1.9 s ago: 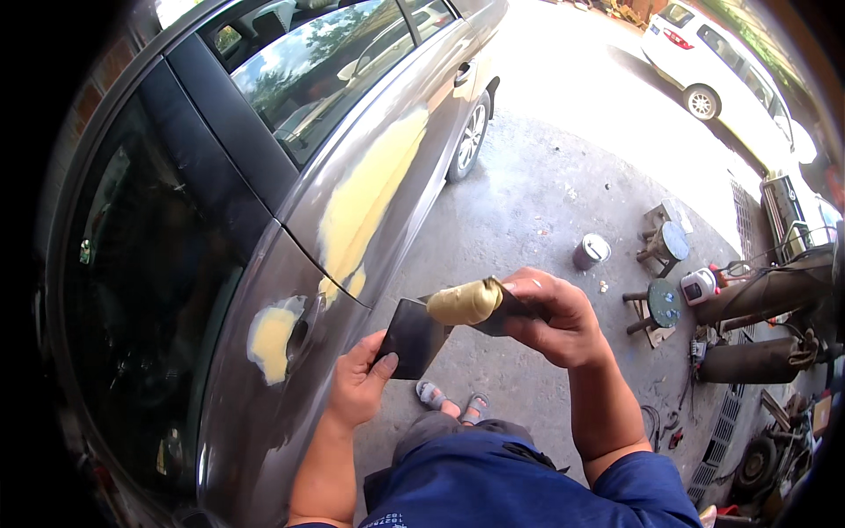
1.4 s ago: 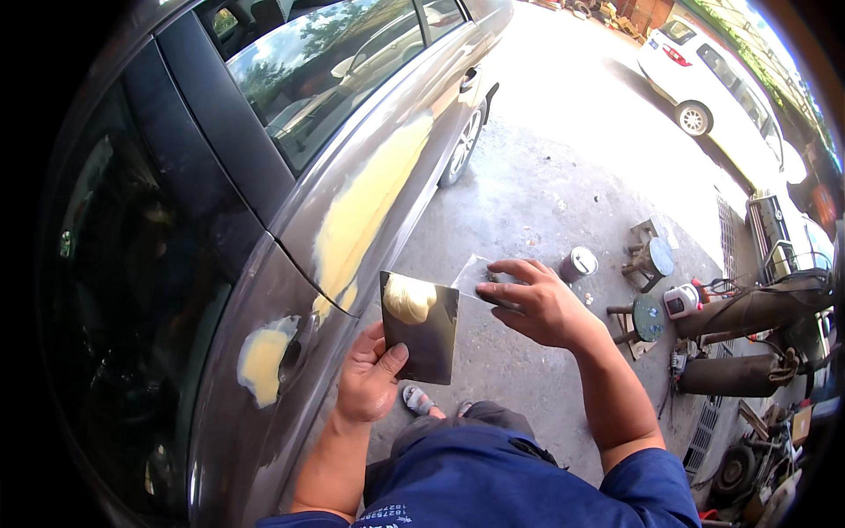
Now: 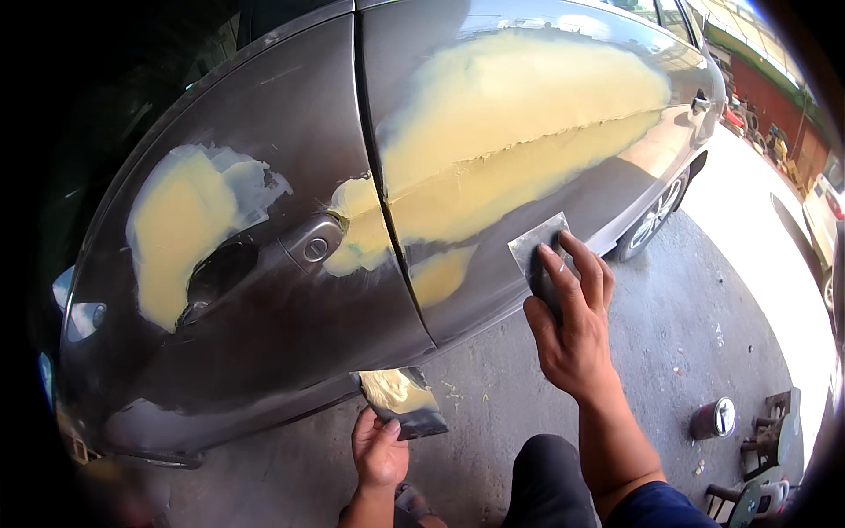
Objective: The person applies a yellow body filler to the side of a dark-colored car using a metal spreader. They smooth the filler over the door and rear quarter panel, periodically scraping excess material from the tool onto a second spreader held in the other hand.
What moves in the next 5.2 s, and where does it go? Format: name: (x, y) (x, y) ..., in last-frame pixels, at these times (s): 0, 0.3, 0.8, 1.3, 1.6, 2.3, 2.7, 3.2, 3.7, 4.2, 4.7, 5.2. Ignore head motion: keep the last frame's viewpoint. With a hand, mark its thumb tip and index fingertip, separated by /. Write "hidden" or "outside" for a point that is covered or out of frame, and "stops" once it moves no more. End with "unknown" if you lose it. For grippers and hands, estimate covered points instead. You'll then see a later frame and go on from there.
dark metal spreader with yellow filler: (401, 403) (376, 404) (369, 409) (370, 403) (373, 399) (363, 398) (363, 394) (358, 390) (364, 388) (369, 387) (390, 389) (345, 396)
bare metal spreader: (547, 261) (489, 239) (452, 215) (444, 210) (441, 211) (441, 241) (448, 258) (449, 278) (450, 298) (455, 318) (457, 386) (462, 367)
left hand: (394, 425)/(389, 390) (378, 433)/(361, 393) (372, 439)/(353, 399) (373, 434)/(355, 395) (374, 431)/(358, 390) (366, 428)/(349, 390) (366, 425)/(350, 387) (360, 419)/(345, 384) unknown
right hand: (535, 304)/(542, 253) (480, 281)/(479, 232) (446, 256)/(439, 208) (438, 254)/(429, 207) (436, 253)/(426, 208) (451, 286)/(433, 242) (453, 298)/(437, 259) (450, 309)/(436, 277) (451, 322)/(437, 295) (458, 342)/(447, 317) (471, 409)/(451, 388) (475, 396)/(459, 373)

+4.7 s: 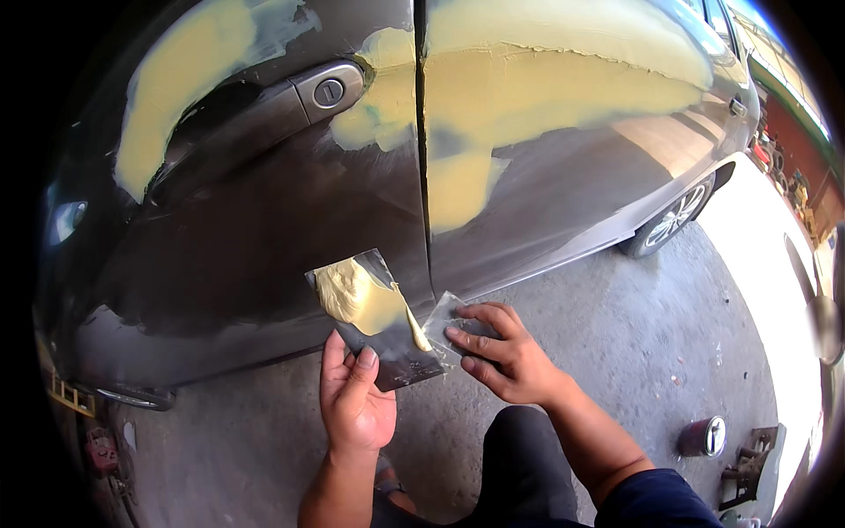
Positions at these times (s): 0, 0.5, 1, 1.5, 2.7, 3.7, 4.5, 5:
dark metal spreader with yellow filler: (375, 318) (318, 316) (292, 317) (291, 310) (305, 313) (323, 310) (315, 309) (311, 313)
bare metal spreader: (457, 331) (467, 306) (468, 192) (464, 229) (477, 232) (509, 230) (488, 246) (468, 210)
left hand: (369, 354)/(361, 310) (330, 365)/(307, 327) (297, 363)/(274, 321) (291, 353)/(274, 313) (303, 353)/(285, 314) (319, 347)/(306, 307) (310, 346)/(295, 307) (307, 351)/(292, 311)
right hand: (469, 363)/(450, 332) (476, 346)/(462, 312) (469, 233)/(452, 183) (462, 261)/(446, 221) (479, 267)/(463, 229) (505, 261)/(506, 221) (480, 270)/(479, 233) (462, 247)/(459, 201)

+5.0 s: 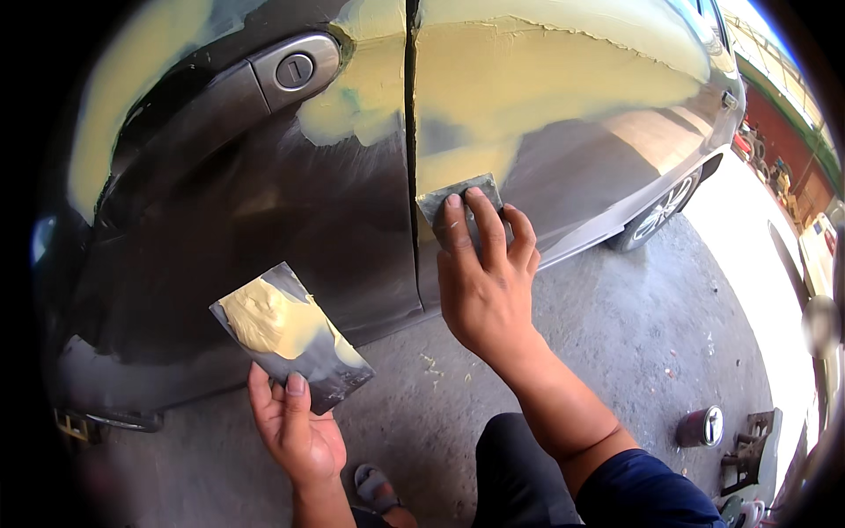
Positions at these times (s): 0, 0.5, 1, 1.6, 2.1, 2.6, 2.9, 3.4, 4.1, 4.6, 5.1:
dark metal spreader with yellow filler: (292, 338) (300, 341) (312, 344) (315, 342) (309, 341) (310, 346) (317, 343) (339, 347) (332, 345) stops
bare metal spreader: (463, 214) (459, 280) (438, 315) (480, 125) (462, 184) (451, 255) (454, 283) (440, 368) (573, 233) (563, 82) (549, 87)
left hand: (292, 382)/(271, 337) (299, 383)/(280, 337) (312, 389)/(297, 335) (308, 382)/(295, 334) (308, 384)/(294, 332) (308, 387)/(294, 335) (312, 383)/(299, 335) (341, 388)/(324, 337) (336, 389)/(313, 340) stops
right hand: (457, 255)/(454, 204) (455, 316)/(454, 271) (467, 363)/(449, 315) (510, 169)/(501, 104) (497, 215)/(480, 164) (475, 273)/(460, 238) (476, 299)/(460, 267) (458, 395)/(432, 367) (553, 273)/(580, 219) (535, 135)/(570, 70) (528, 137)/(552, 74)

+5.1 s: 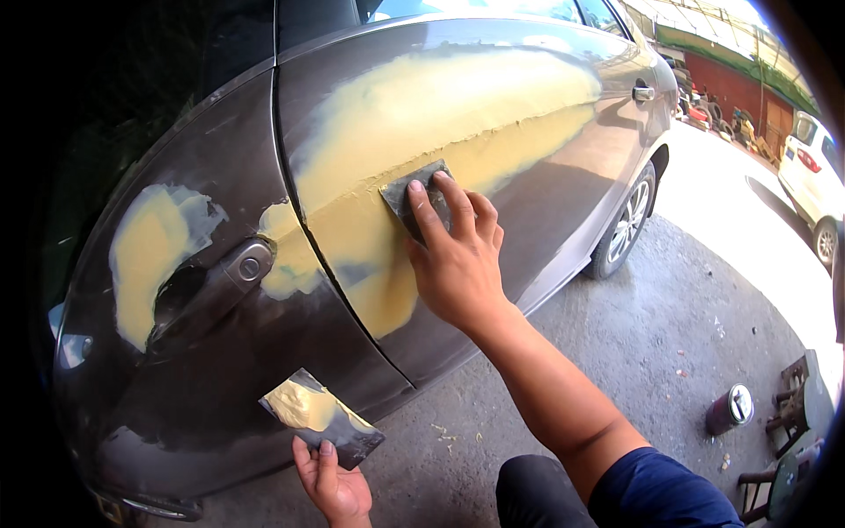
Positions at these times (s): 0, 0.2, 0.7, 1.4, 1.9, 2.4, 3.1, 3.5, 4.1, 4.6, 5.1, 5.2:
dark metal spreader with yellow filler: (321, 418) (320, 418) (323, 418) (332, 414) (339, 411) (344, 412) (348, 417) (346, 420) (350, 421) stops
bare metal spreader: (421, 201) (432, 201) (444, 202) (489, 157) (502, 152) (512, 152) (536, 144) (541, 149) (562, 130) (566, 127) (568, 128) (571, 139)
left hand: (327, 447)/(309, 416) (328, 447)/(309, 415) (330, 446)/(312, 415) (335, 442)/(318, 412) (342, 439)/(325, 409) (350, 440)/(331, 409) (354, 444)/(334, 412) (353, 447)/(332, 416) (357, 448)/(336, 418) stops
right hand: (420, 245)/(417, 192) (428, 246)/(428, 192) (443, 244)/(442, 190) (484, 202)/(489, 152) (497, 194)/(501, 147) (508, 191)/(511, 147) (532, 178)/(537, 137) (541, 180)/(544, 139) (556, 158)/(560, 120) (563, 151)/(566, 115) (569, 152)/(570, 118) (571, 160)/(570, 126)

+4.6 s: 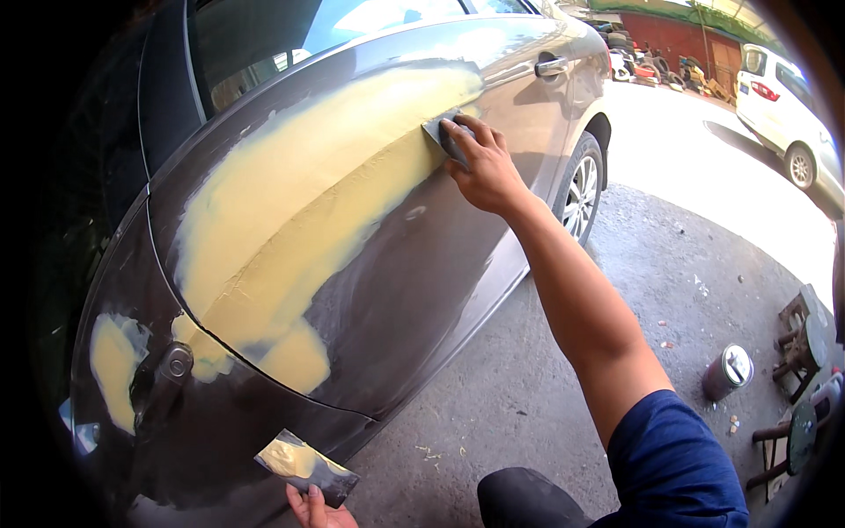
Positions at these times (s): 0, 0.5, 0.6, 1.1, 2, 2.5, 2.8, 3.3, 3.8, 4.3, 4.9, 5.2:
dark metal spreader with yellow filler: (306, 467) (308, 468) (306, 469) (306, 471) (305, 474) (264, 479) (266, 472) (261, 472) (254, 478) stops
bare metal spreader: (449, 137) (454, 137) (461, 148) (470, 139) (320, 468) (331, 364) (328, 429) (341, 443) (273, 289) (265, 292) (260, 298) (269, 305)
right hand: (451, 165)/(446, 124) (460, 163)/(454, 125) (465, 171)/(457, 133) (475, 159)/(467, 123) (366, 495)/(322, 467) (351, 404)/(326, 360) (353, 456)/(323, 431) (363, 464)/(337, 448) (288, 325)/(260, 292) (279, 327)/(252, 293) (277, 335)/(249, 301) (284, 335)/(258, 301)

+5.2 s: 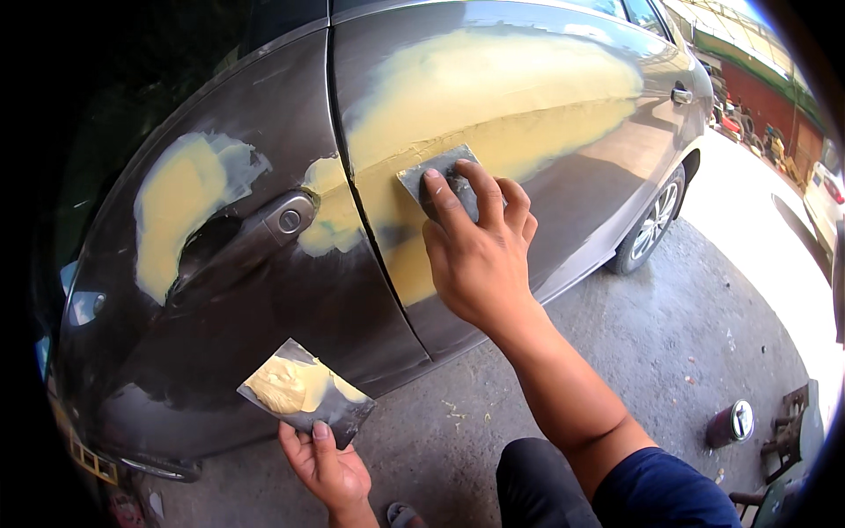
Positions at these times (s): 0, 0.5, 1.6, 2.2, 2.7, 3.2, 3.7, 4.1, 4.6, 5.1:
dark metal spreader with yellow filler: (305, 392) (308, 391) (325, 387) (369, 392) (353, 382) (347, 380) (382, 378) (396, 427) hidden hidden
bare metal spreader: (442, 187) (453, 173) (471, 237) (457, 403) (444, 182) (436, 209) (455, 336) (549, 465) hidden hidden
left hand: (319, 430)/(290, 398) (320, 429)/(293, 396) (334, 423)/(309, 389) (368, 422)/(352, 382) (353, 413)/(338, 376) (348, 409)/(334, 375) (381, 407)/(369, 370) (378, 467)/(378, 411) unknown
right hand: (441, 226)/(435, 178) (449, 216)/(442, 167) (478, 271)/(460, 237) (467, 431)/(449, 408) (443, 236)/(440, 180) (439, 252)/(429, 204) (470, 386)/(451, 343) (569, 505)/(551, 471) unknown

